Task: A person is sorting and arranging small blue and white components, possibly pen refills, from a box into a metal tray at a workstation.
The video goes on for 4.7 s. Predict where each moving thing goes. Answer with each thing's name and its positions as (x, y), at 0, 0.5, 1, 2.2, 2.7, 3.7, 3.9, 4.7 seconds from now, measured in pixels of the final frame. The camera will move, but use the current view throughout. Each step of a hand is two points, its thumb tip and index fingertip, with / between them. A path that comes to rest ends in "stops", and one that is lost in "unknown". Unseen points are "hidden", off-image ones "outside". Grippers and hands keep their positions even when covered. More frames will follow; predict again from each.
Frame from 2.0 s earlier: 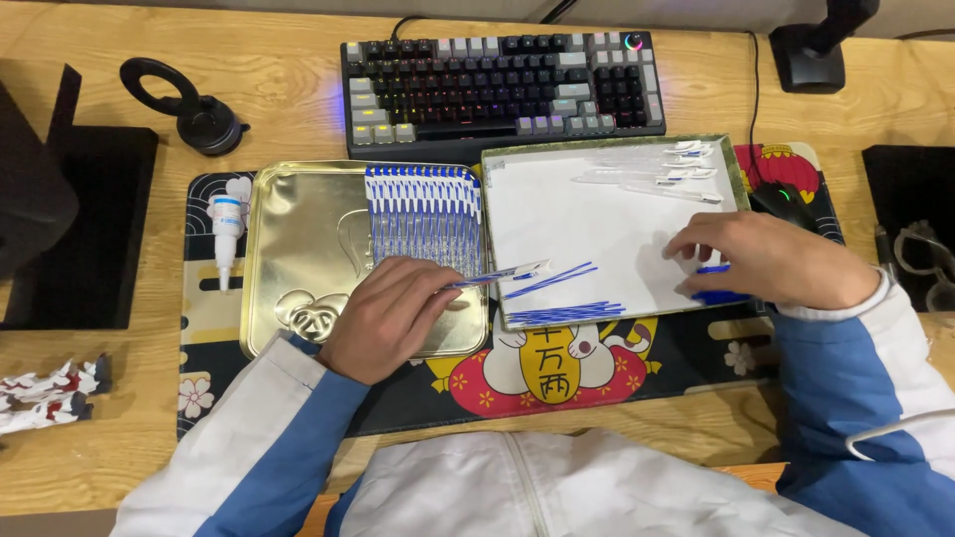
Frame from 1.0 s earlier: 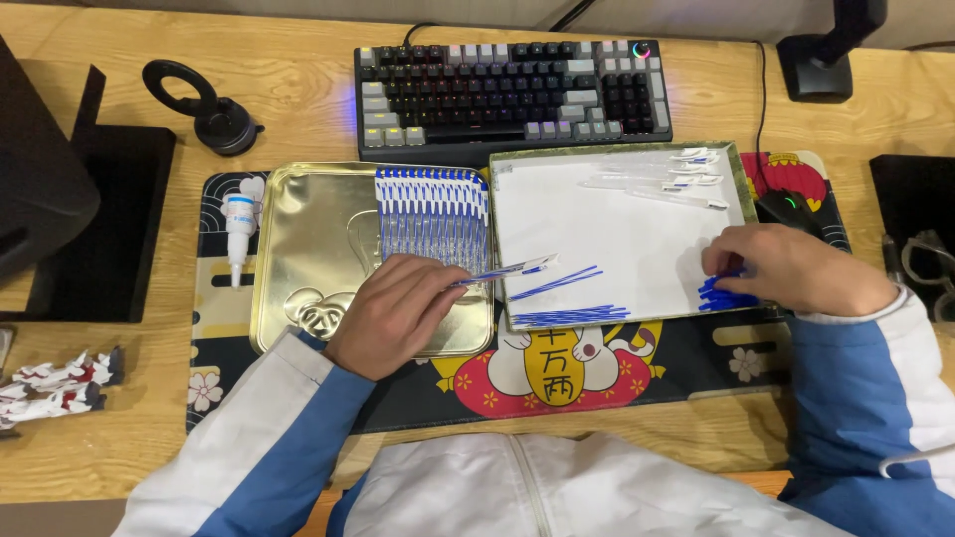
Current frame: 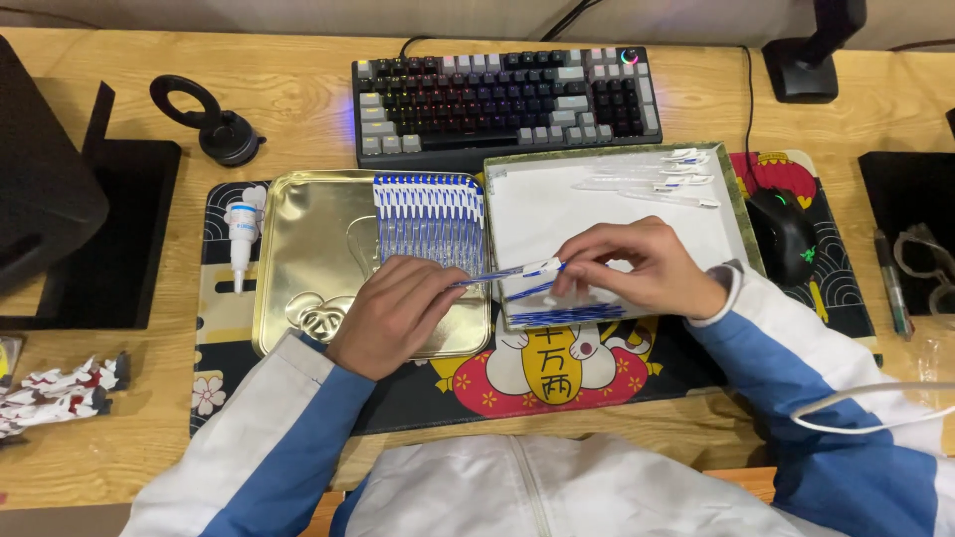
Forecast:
clear pen with white clip and blue refill: (501, 274) (491, 264) (494, 263) (496, 274) (512, 285) (504, 292) (484, 261) (373, 234)
blue pen push-button cap: (563, 265) (554, 240) (567, 246) (576, 265) (576, 279) (546, 274) (511, 224) (369, 186)
left hand: (455, 295)/(468, 276) (446, 284)/(456, 265) (445, 285)/(455, 266) (444, 289)/(455, 274) (453, 297)/(473, 280) (475, 310)/(493, 275) (461, 305)/(474, 264) (381, 243)/(369, 230)
right hand: (570, 273)/(552, 260) (562, 238)/(549, 240) (556, 247)/(544, 248) (547, 270)/(529, 261) (550, 297)/(518, 279) (513, 296)/(500, 290) (532, 259)/(506, 215) (638, 206)/(640, 178)

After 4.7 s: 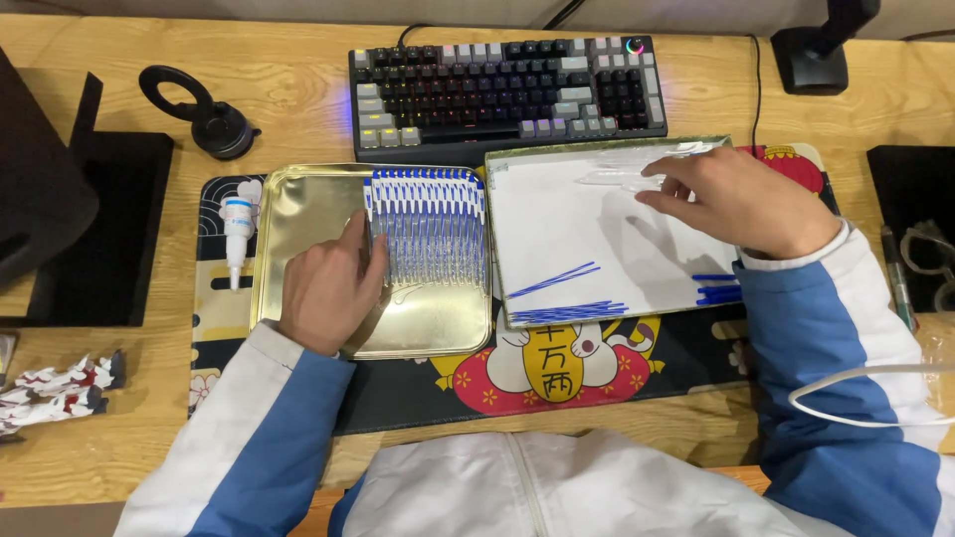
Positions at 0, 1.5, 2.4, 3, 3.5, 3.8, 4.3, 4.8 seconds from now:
empty clear pen barrel with white clip: hidden (513, 253) (489, 264) (494, 252) stops
left hand: (380, 241)/(368, 226) (441, 273)/(449, 236) (443, 281)/(463, 255) (438, 274)/(453, 255) stops
right hand: (644, 204)/(646, 174) (529, 259)/(510, 249) (515, 262)/(493, 257) (520, 250)/(494, 209) (525, 257)/(493, 215) (523, 255)/(491, 209) (529, 255)/(500, 197) (543, 234)/(520, 213)

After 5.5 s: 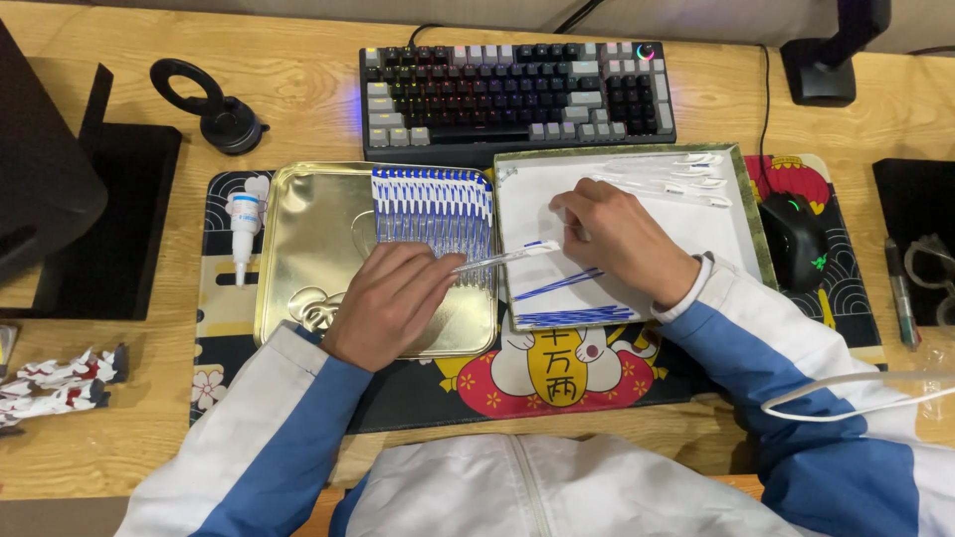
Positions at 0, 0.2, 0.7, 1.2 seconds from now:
tiny metal pen spring: (554, 209) (540, 222) (550, 230) (553, 227)
right hand: (570, 232)/(557, 210) (549, 222)/(539, 212) (554, 236)/(553, 229) (559, 232)/(559, 222)

